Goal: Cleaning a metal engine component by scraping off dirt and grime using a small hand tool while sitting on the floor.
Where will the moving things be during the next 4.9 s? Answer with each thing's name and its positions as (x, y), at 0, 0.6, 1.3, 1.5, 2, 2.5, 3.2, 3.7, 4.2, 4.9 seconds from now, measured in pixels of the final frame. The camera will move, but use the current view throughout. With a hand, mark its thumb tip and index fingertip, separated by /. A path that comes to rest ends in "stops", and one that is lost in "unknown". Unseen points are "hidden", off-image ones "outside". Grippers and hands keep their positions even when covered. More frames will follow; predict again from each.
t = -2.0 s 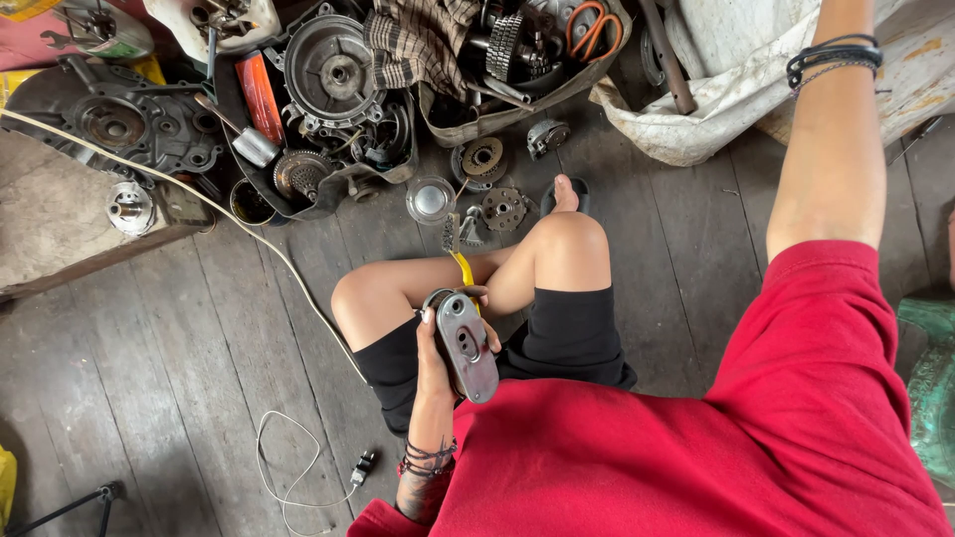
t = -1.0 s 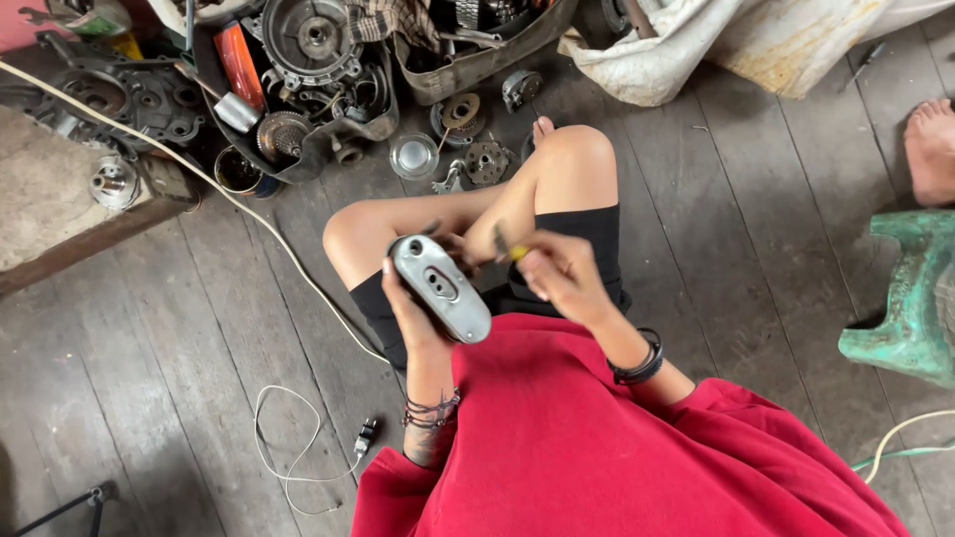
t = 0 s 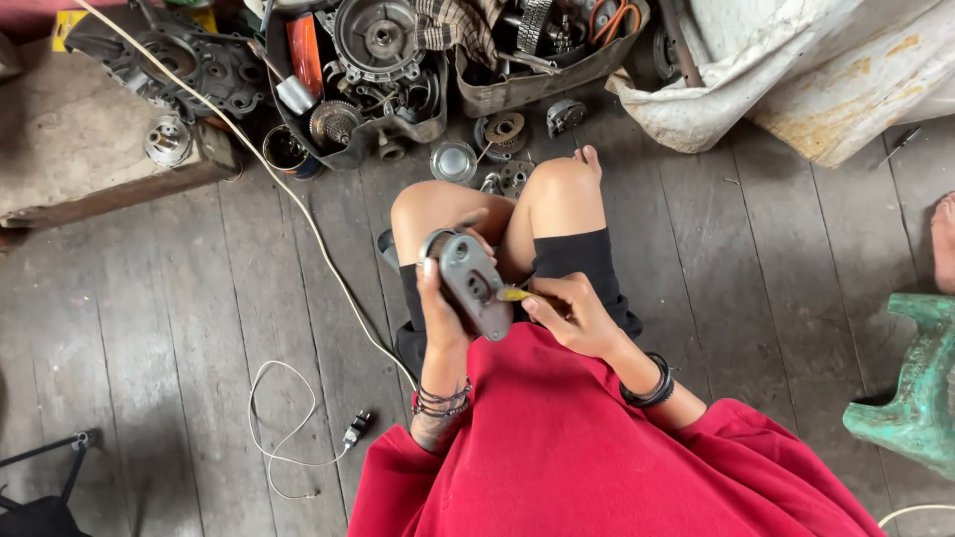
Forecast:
oval metal air filter: (472, 283) (461, 273) (474, 259) (451, 263) (458, 261) (468, 258) (463, 259) (470, 266) (473, 275) (478, 269)
yellow-handled wire brush: (528, 298) (532, 295) (527, 279) (516, 308) (516, 275) (523, 283) (525, 293) (531, 282) (525, 294) (533, 277)
left hand: (418, 248)/(472, 230) (404, 251)/(462, 208) (424, 236)/(489, 182) (395, 250)/(466, 181) (401, 242)/(474, 183) (432, 256)/(494, 187) (452, 281)/(504, 203) (466, 284)/(512, 213) (480, 309)/(520, 224) (493, 310)/(515, 223)
right hand: (520, 305)/(542, 331) (528, 308)/(551, 331) (524, 285)/(539, 303) (511, 299)/(525, 326) (524, 283)/(513, 279) (516, 294)/(523, 298) (525, 298)/(532, 303) (522, 291)/(523, 287) (521, 296)/(516, 294) (521, 291)/(517, 283)

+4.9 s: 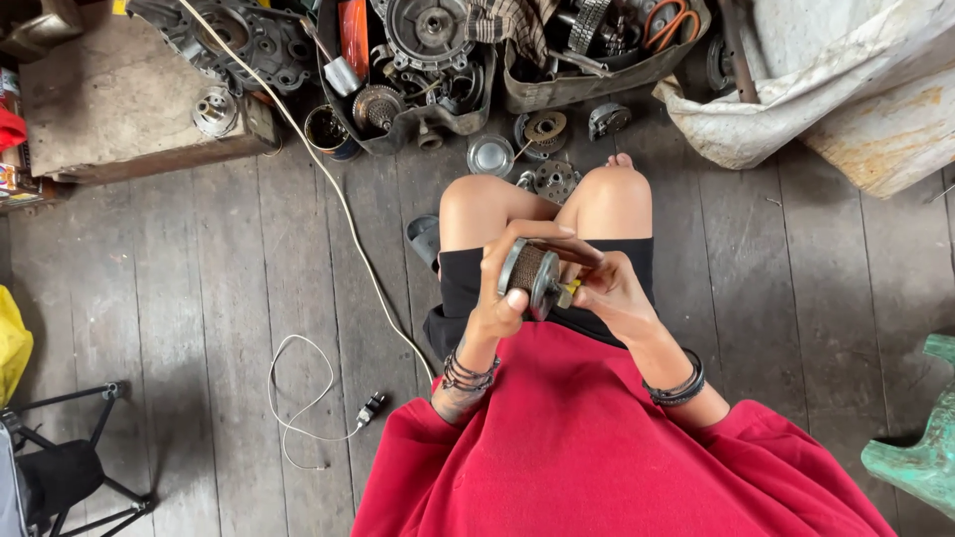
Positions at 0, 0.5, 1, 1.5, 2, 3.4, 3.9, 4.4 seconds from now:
oval metal air filter: (530, 274) (521, 273) (522, 272) (507, 257) (508, 266) (530, 263) (528, 260) (536, 269)
yellow-handled wire brush: (575, 285) (565, 284) (574, 287) (574, 265) (571, 278) (591, 247) (566, 265) (573, 267)
left hand: (543, 317)/(571, 232) (537, 305)/(560, 221) (527, 289)/(565, 212) (498, 275)/(541, 203) (511, 290)/(541, 213) (481, 229)/(557, 190) (505, 234)/(538, 182) (512, 248)/(554, 205)
right hand: (563, 298)/(557, 289) (566, 282)/(566, 293) (568, 285)/(575, 287) (576, 272)/(590, 274) (568, 274)/(577, 284) (592, 251)/(585, 259) (573, 263)/(566, 288) (573, 266)/(569, 293)

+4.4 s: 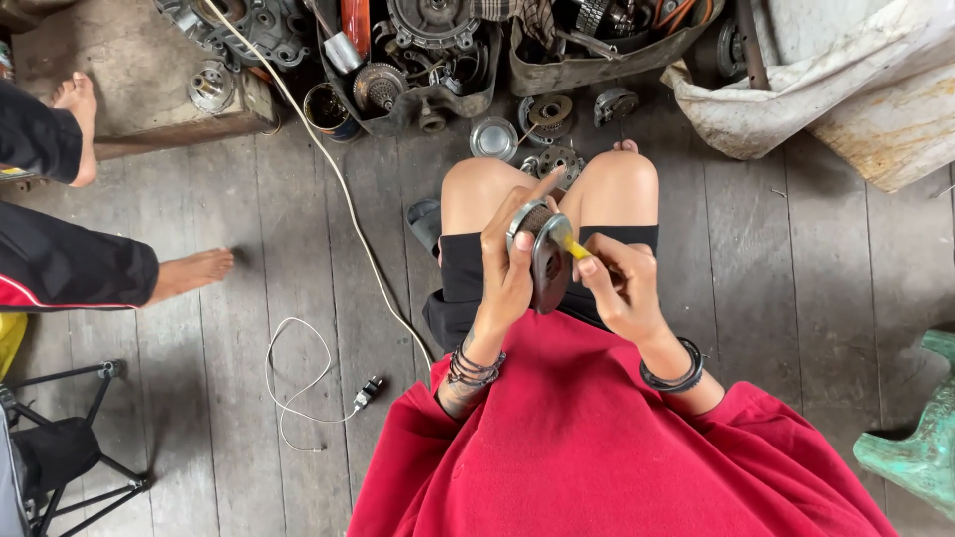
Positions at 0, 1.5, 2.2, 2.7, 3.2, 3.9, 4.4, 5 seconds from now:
oval metal air filter: (543, 252) (561, 276) (551, 279) (554, 283) (559, 281) (569, 285) (563, 283) (561, 291)
yellow-handled wire brush: (579, 252) (648, 223) (668, 192) (670, 198) (669, 199) (692, 192) (684, 203) (685, 201)
left hand: (520, 230)/(563, 187) (547, 311)/(580, 209) (533, 315)/(570, 206) (535, 317)/(571, 208) (556, 325)/(578, 210) (567, 323)/(583, 215) (568, 321)/(574, 242) (555, 329)/(572, 248)
right hand: (580, 251)/(574, 279) (614, 235)/(634, 251) (622, 208)/(646, 228) (627, 215)/(648, 236) (623, 227)/(648, 244) (637, 227)/(662, 243) (634, 229)/(658, 249) (631, 234)/(653, 252)

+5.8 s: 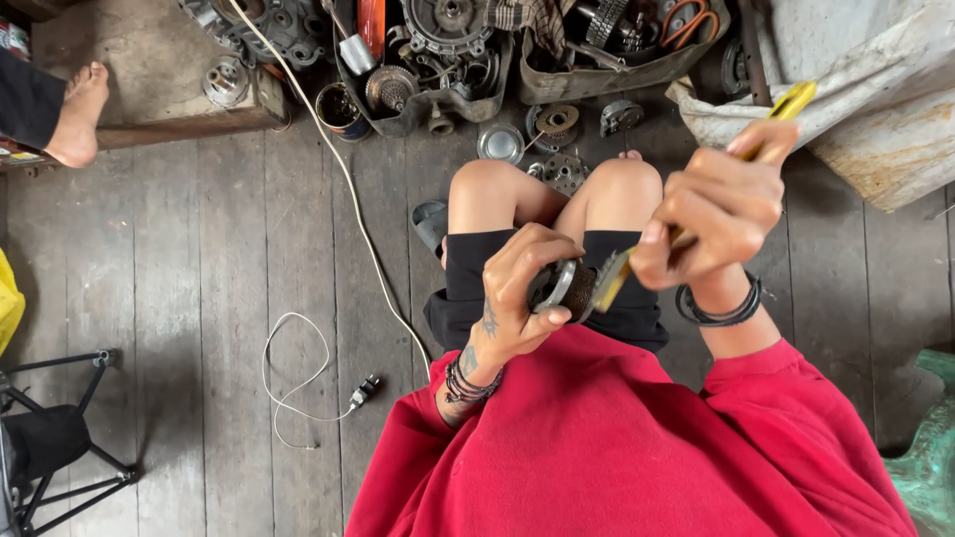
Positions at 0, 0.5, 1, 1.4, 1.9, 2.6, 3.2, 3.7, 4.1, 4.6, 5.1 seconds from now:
yellow-handled wire brush: (698, 200) (667, 222) (666, 229) (681, 218) (687, 197) (659, 235) (656, 236) (661, 235) (686, 204) (674, 224) (655, 242)
right hand: (652, 233)/(669, 255) (629, 249)/(652, 265) (629, 249)/(650, 268) (640, 240)/(658, 263) (643, 227)/(660, 247) (624, 249)/(644, 265) (622, 255)/(640, 273) (629, 252)/(646, 269) (641, 229)/(655, 252) (634, 242)/(652, 259) (626, 258)/(641, 271)

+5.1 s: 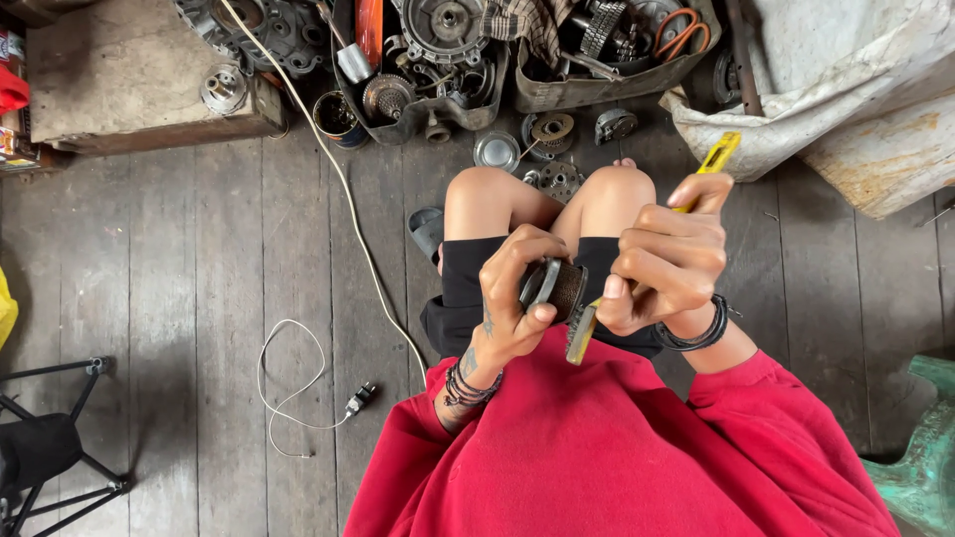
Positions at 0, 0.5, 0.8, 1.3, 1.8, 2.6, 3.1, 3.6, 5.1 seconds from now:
oval metal air filter: (555, 288) (556, 294) (544, 303) (509, 276) (522, 272) (545, 282) (528, 278) (520, 271) (537, 287)
yellow-handled wire brush: (649, 249) (654, 246) (636, 234) (592, 266) (566, 294) (584, 291) (573, 302) (572, 289) (583, 293)
left hand: (547, 320)/(569, 252) (536, 322)/(570, 256) (525, 342)/(554, 261) (464, 280)/(523, 225) (530, 280)/(549, 231) (563, 293)/(561, 252) (542, 284)/(549, 246) (546, 290)/(539, 205) (511, 317)/(550, 217)
right hand: (621, 265)/(635, 278) (614, 264)/(633, 277) (613, 240)/(629, 253) (603, 265)/(606, 232) (571, 290)/(575, 265) (566, 312)/(571, 290) (570, 309)/(573, 283) (567, 286)/(564, 261) (574, 285)/(569, 272)

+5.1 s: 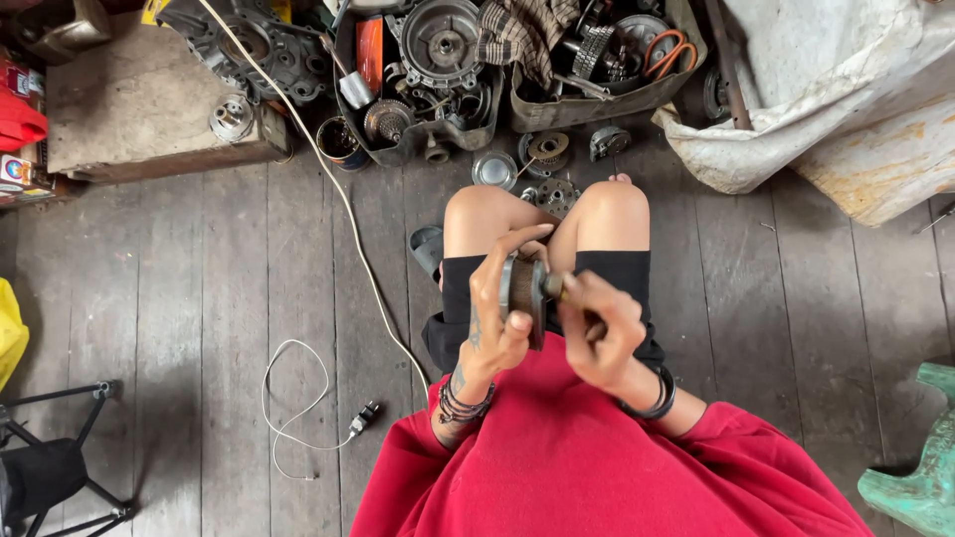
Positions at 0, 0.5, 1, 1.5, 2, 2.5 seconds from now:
yellow-handled wire brush: (571, 301) (572, 290) (574, 300) (590, 291) (586, 295) (574, 305)
left hand: (498, 324)/(536, 229) (513, 329)/(543, 232) (528, 295)/(544, 233) (530, 289)/(563, 253) (516, 287)/(553, 259) (517, 281)/(545, 256)
right hand: (563, 294)/(557, 281) (563, 290)/(559, 281) (570, 297)/(574, 287) (576, 292)/(580, 287) (571, 299)/(576, 294) (567, 293)/(570, 287)

